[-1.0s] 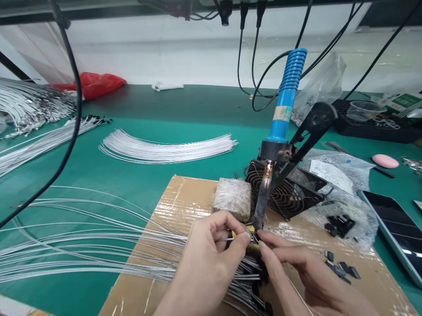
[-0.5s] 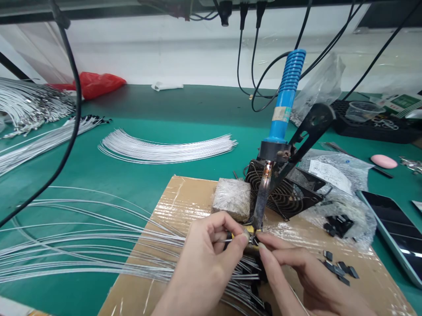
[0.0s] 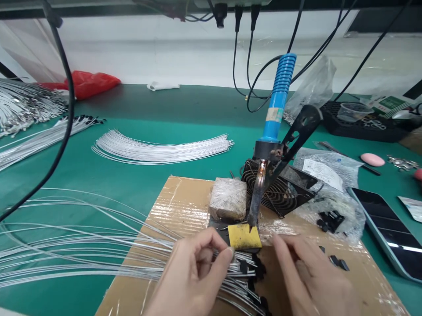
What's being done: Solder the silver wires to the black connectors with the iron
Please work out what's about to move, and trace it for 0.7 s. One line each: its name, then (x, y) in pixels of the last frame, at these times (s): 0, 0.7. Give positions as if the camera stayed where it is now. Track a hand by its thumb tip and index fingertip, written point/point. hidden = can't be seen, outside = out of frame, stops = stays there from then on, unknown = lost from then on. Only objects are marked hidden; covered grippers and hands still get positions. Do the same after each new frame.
left hand: (234, 244)/(226, 266) (236, 240)/(234, 219)

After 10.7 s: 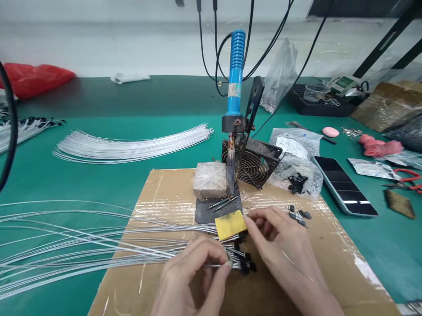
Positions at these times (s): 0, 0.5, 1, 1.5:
yellow sponge: (231, 225) (246, 212) (232, 201) (235, 208)
thin solder wire: (297, 267) (311, 245) (288, 242) (290, 250)
left hand: (223, 260)/(228, 278) (197, 250)/(206, 235) (204, 248)/(204, 231) (209, 222)/(209, 208)
right hand: (247, 218)/(249, 224) (251, 209)/(261, 210) (238, 202)/(248, 206) (240, 206)/(252, 209)

